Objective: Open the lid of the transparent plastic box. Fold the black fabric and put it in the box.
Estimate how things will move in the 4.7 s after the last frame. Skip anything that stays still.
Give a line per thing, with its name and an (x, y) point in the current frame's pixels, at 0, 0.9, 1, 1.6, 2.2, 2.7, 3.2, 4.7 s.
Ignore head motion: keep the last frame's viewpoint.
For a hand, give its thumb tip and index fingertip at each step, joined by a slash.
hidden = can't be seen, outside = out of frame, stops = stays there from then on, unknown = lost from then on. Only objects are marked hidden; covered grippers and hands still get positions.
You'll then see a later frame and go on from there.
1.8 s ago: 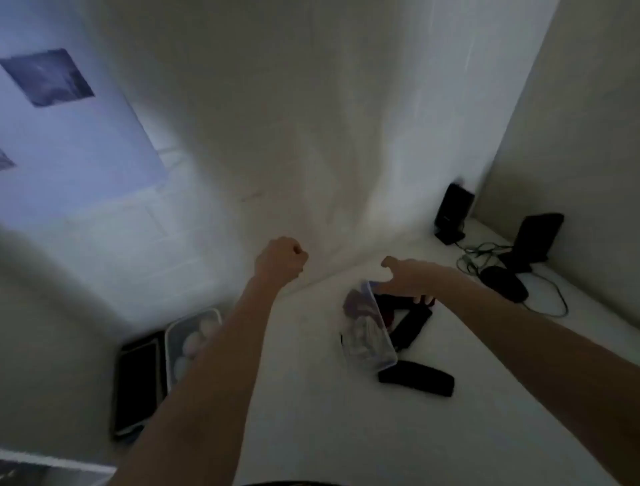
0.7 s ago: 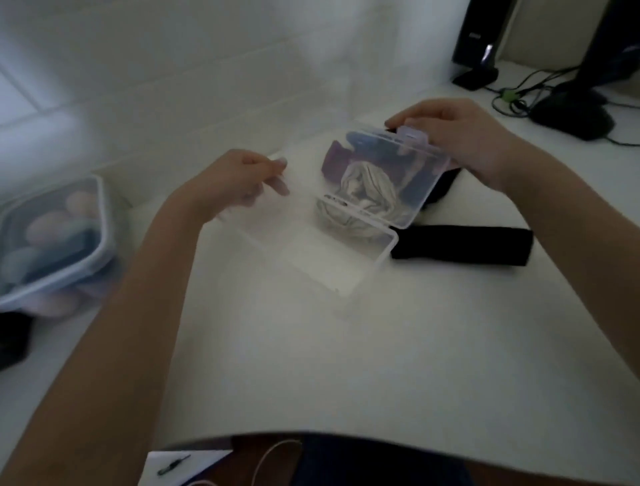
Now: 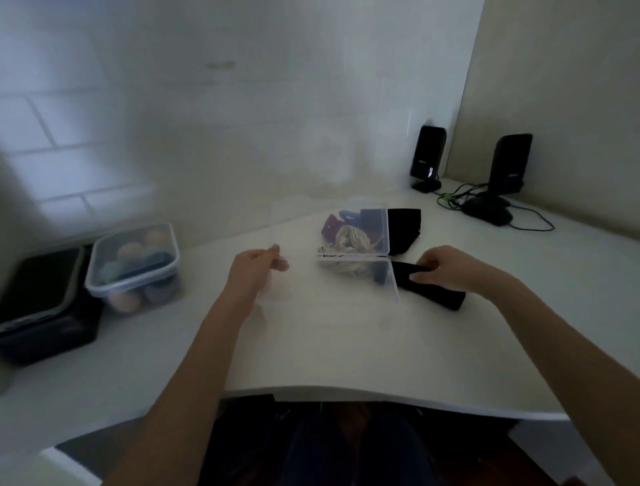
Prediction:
transparent plastic box with hinged lid: (330, 271) (357, 271) stops
black fabric band: (424, 284) (337, 197) (335, 201) (333, 213) (331, 221) (334, 223) (330, 223) (308, 301)
left hand: (277, 245)/(286, 265) (337, 200)/(344, 196) (335, 202)/(342, 197) (329, 211)/(338, 214) (319, 207)/(335, 208) (337, 229)/(322, 185) (319, 204)/(321, 213) (295, 216)/(308, 241)
right hand: (409, 276)/(417, 275) (342, 194)/(349, 189) (342, 199)/(350, 191) (339, 208)/(331, 201) (347, 216)/(336, 214) (331, 211)/(325, 201) (337, 217)/(348, 214) (311, 308)/(312, 292)

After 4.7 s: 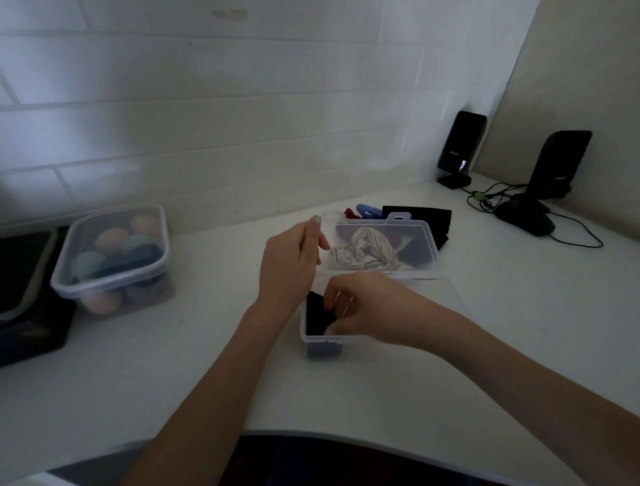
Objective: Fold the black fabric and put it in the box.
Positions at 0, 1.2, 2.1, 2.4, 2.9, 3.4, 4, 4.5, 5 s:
black fabric band: (438, 240) hidden (482, 217) (467, 214) (425, 220) (430, 215) (397, 223) (403, 233) (409, 239)
left hand: (311, 215)/(324, 245) (324, 220)/(325, 249) (386, 220)/(370, 237) (447, 242)/(436, 221) (414, 232)/(414, 240) (392, 212)/(376, 223) (391, 221)/(402, 211) (393, 238)/(412, 221) (420, 246)/(424, 230)
right hand: (323, 329)/(324, 308) (340, 254)/(341, 258) (480, 202)/(481, 201) (468, 192)/(471, 196) (432, 216)/(415, 199) (414, 234)/(415, 214) (399, 239)/(390, 232) (409, 223)/(400, 243) (407, 235)/(406, 209)

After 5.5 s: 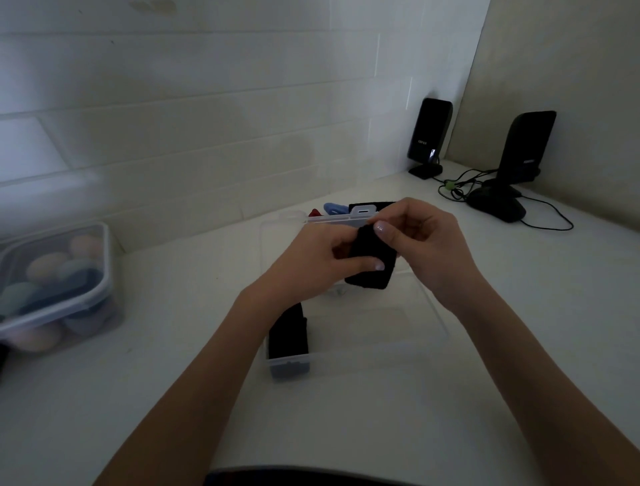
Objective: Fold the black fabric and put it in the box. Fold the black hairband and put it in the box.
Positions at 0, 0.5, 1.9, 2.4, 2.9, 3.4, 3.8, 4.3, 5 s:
black fabric band: (372, 257) (329, 317) (319, 338) stops
black hairband: (378, 206) (378, 206) (378, 206) (378, 206) (378, 206) (378, 206) (389, 207) (356, 174) (315, 227)
left hand: (379, 260)/(371, 252) (306, 317)/(303, 319) (298, 313)/(312, 304) (295, 303)/(309, 301) (255, 252)/(282, 245) (240, 223)/(254, 224) (243, 220)/(260, 226) (356, 197)/(332, 122) (318, 195)/(347, 213)
right hand: (375, 226)/(373, 223) (335, 294)/(333, 293) (321, 344)/(300, 326) (319, 349)/(303, 320) (363, 247)/(344, 242) (401, 231)/(403, 202) (402, 215)/(405, 210) (379, 140)/(382, 147) (334, 221)/(337, 161)

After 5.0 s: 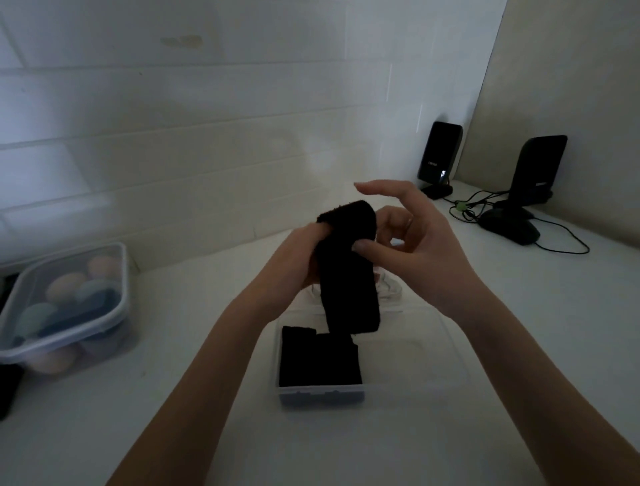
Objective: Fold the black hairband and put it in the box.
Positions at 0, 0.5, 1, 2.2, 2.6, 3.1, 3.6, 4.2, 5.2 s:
black hairband: (349, 267) (363, 272) (370, 260) (350, 240) (325, 260) (348, 254) (359, 262) (384, 347) (372, 363)
left hand: (337, 222)/(365, 239) (386, 291)/(396, 278) (383, 298)/(392, 291) (317, 213)/(348, 224) (329, 228)/(343, 233) (342, 242)/(360, 228) (368, 264)/(370, 248) (364, 246)/(360, 268) (350, 364)/(359, 353)
right hand: (354, 248)/(356, 189) (367, 220)/(376, 225) (380, 197)/(369, 208) (343, 264)/(334, 237) (329, 286)/(322, 266) (354, 242)/(364, 232) (358, 246)/(344, 223) (379, 318)/(391, 312) (374, 369)/(354, 337)

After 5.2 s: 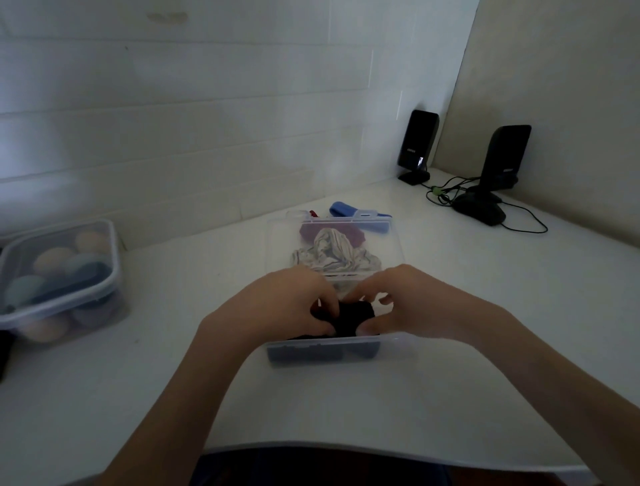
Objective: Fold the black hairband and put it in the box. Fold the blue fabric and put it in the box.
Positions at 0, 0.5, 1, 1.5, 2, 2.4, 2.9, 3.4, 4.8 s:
blue fabric band: (358, 216) (358, 216) (358, 216) (358, 216) (358, 216) (358, 216) (358, 216) (373, 211) (314, 197)
left hand: (333, 325)/(341, 317) (317, 317)/(345, 330) (320, 304)/(336, 310) (324, 307)/(337, 310) (322, 302)/(334, 307) (255, 244)/(278, 250) (239, 239)/(260, 243) (248, 242)/(270, 248) (294, 188)/(301, 173)
right hand: (355, 329)/(337, 303) (360, 331)/(336, 295) (355, 331)/(331, 316) (344, 335)/(334, 319) (348, 335)/(342, 327) (401, 217)/(387, 214) (386, 233)/(381, 223) (398, 210)/(397, 217) (320, 213)/(306, 183)

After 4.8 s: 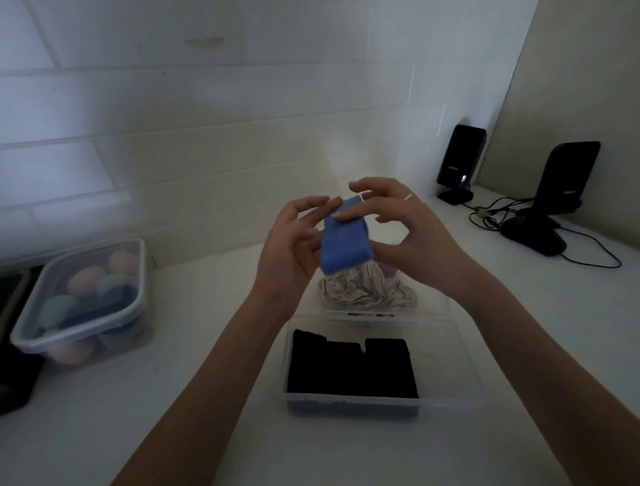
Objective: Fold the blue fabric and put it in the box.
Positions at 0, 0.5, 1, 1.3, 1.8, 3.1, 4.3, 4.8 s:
blue fabric band: (345, 238) (325, 236) (345, 221) (356, 231) (348, 237) (436, 369) (432, 369) (438, 367)
left hand: (324, 217)/(332, 201) (319, 216)/(335, 204) (337, 232)/(347, 209) (337, 237)/(355, 218) (346, 225)/(347, 228) (411, 358)/(420, 348) (409, 350)/(410, 345) (322, 222)/(326, 240)
right hand: (352, 245)/(337, 213) (330, 265)/(320, 239) (347, 212)/(341, 215) (353, 210)/(370, 206) (355, 205)/(350, 215) (429, 359)/(419, 346) (422, 373)/(401, 343) (450, 249)/(438, 228)

